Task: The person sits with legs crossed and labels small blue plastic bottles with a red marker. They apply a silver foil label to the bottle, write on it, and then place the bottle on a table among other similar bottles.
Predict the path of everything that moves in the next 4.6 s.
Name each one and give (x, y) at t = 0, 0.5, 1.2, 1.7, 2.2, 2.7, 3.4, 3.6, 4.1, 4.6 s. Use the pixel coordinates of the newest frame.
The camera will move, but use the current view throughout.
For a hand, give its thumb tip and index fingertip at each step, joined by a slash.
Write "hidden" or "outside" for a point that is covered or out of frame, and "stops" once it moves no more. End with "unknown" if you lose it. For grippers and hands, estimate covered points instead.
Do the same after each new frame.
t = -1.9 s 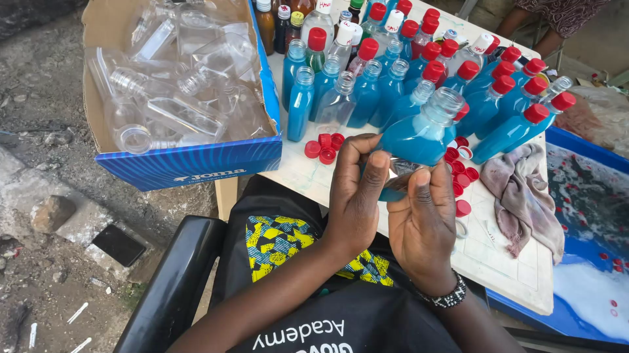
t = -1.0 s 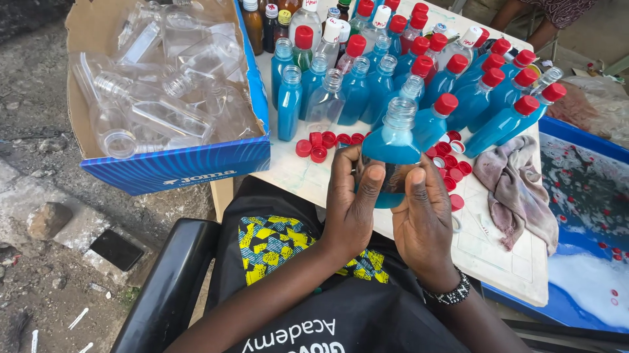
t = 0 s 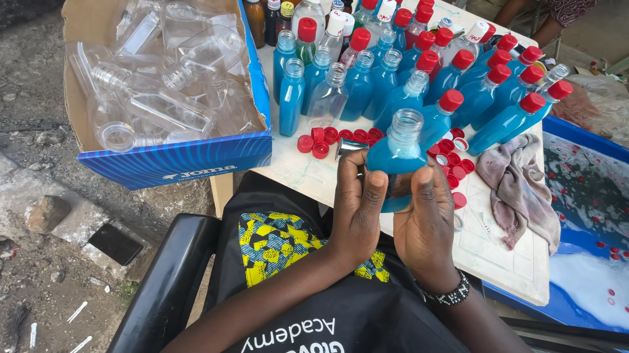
small plastic bottle of blue liquid: (397, 159) (400, 161) (364, 162) (360, 169) (362, 173) (359, 174) stops
red screw cap: hidden hidden hidden (445, 176) (450, 161) (379, 153) (374, 154) (374, 153) (371, 150) (375, 147)
silver foil label: (398, 184) (397, 188) (360, 184) (351, 186) (354, 190) (346, 189) (344, 188) (345, 187) (345, 186) (351, 189)
left hand: (381, 177)/(384, 160) (372, 173)/(384, 164) (374, 184)/(356, 156) (366, 188)/(352, 162) (368, 195)/(352, 161) (369, 195)/(352, 162) (368, 194)/(349, 163) stops
right hand: (429, 177)/(409, 154) (446, 167)/(418, 154) (428, 146)/(424, 138) (436, 183)/(437, 163) (445, 171)/(448, 154) (382, 166)/(373, 138) (378, 162)/(364, 140) (374, 159)/(362, 138) (366, 160)/(364, 140) (356, 159)/(384, 160)

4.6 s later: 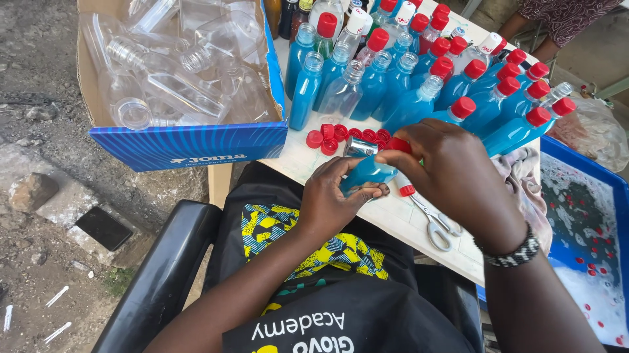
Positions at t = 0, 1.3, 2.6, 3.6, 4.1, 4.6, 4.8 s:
right hand: (378, 158)/(404, 161) (371, 143)/(426, 165) (382, 160)/(408, 158) (387, 158)/(412, 158) (385, 166)/(395, 138) (377, 133)/(402, 162) (380, 136)/(406, 171)

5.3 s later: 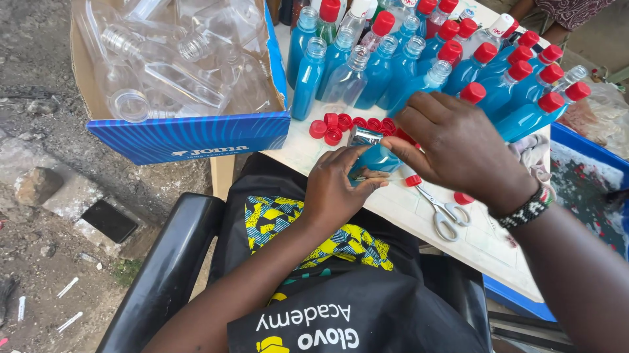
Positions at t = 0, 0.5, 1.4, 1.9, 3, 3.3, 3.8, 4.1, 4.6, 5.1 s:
small plastic bottle of blue liquid: (376, 162) (378, 160) (388, 161) (394, 163) stops
silver foil label: (367, 176) (369, 175) (376, 177) (384, 176) (384, 177) (383, 177) (383, 179) (382, 179) (387, 183) hidden
left hand: (387, 181)/(367, 144) (380, 180)/(368, 147) (389, 182)/(373, 151) (376, 175)/(374, 154) (373, 172)/(369, 155) (370, 171)/(367, 162) (366, 174)/(364, 164) (359, 173)/(365, 155) (375, 173)/(373, 153) (392, 189)/(396, 189)
right hand: (385, 144)/(402, 130) (383, 133)/(402, 141) (386, 182)/(395, 156) (402, 176)/(401, 155) (414, 182)/(412, 158) (405, 183)/(407, 160) (413, 174)/(406, 161) (423, 173)/(413, 158) (413, 181)/(412, 160) (426, 176)/(408, 202)

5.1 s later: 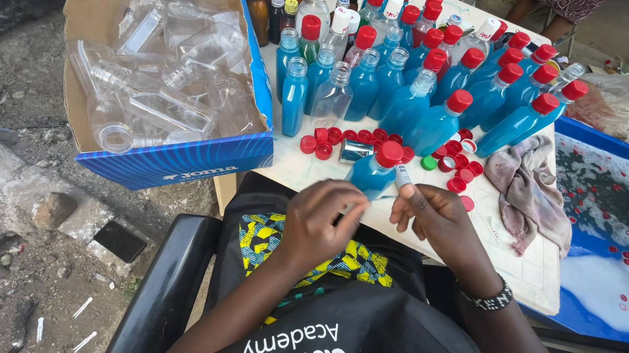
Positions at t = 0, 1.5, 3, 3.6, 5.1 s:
small plastic bottle of blue liquid: (371, 175) (370, 174) (265, 42) (266, 51) (266, 51)
red screw cap: (389, 153) (386, 144) (272, 3) outside hidden
silver foil label: hidden (408, 215) (395, 214) hidden (381, 197)
red and white glue stick: (403, 176) (403, 176) (403, 176) hidden (388, 177)
left hand: (367, 201)/(370, 200) (385, 194)/(364, 152) (279, 32)/outside (383, 182)/(412, 153) (380, 236)/(382, 218)
right hand: (406, 185)/(391, 212) (412, 200)/(410, 194) (401, 196)/(398, 194) (389, 197)/(380, 185) (383, 185)/(388, 160)

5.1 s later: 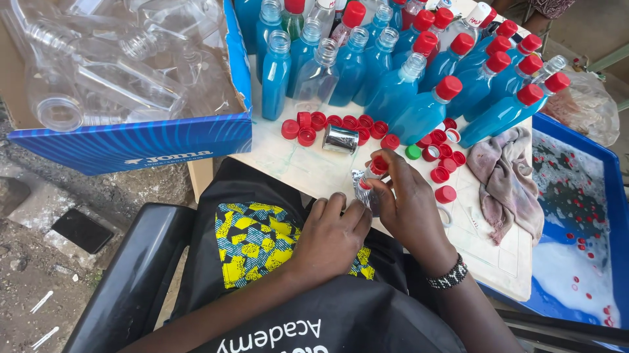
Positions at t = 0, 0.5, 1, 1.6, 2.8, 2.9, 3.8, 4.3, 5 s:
red and white glue stick: (374, 170) (403, 153) (368, 167) (388, 179) (387, 175) (390, 170) (405, 167) (408, 185) (386, 193)
right hand: (369, 178)/(376, 152) (396, 161)/(410, 140) (360, 172)/(369, 151) (389, 189)/(393, 164) (378, 181)/(389, 161) (382, 176)/(392, 161) (392, 171)/(408, 156) (392, 190)/(402, 171) (376, 204)/(384, 176)

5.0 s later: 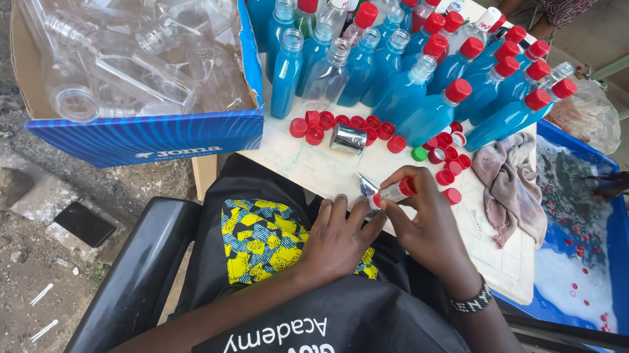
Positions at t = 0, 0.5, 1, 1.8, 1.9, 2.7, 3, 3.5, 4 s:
silver foil label: (370, 190) (369, 192) (369, 191) (371, 194) (373, 193) (365, 178) (363, 180) (362, 181) (370, 182)
red and white glue stick: (393, 193) (397, 193) (400, 196) (437, 172) (442, 172) (444, 190) (415, 193) (409, 190) (415, 190)
left hand: (375, 226)/(385, 209) (374, 225)/(384, 210) (377, 225)/(381, 211) (365, 245)/(382, 213) (368, 246)/(383, 213) (375, 239)/(396, 170) (367, 236)/(392, 181) (376, 228)/(407, 201) (373, 219)/(406, 193)
right hand: (383, 204)/(391, 176) (386, 202)/(396, 179) (387, 205)/(398, 177) (419, 178)/(445, 157) (426, 177)/(453, 157) (448, 177)/(445, 160) (390, 186)/(390, 191) (373, 198)/(385, 187) (397, 195)/(396, 184)

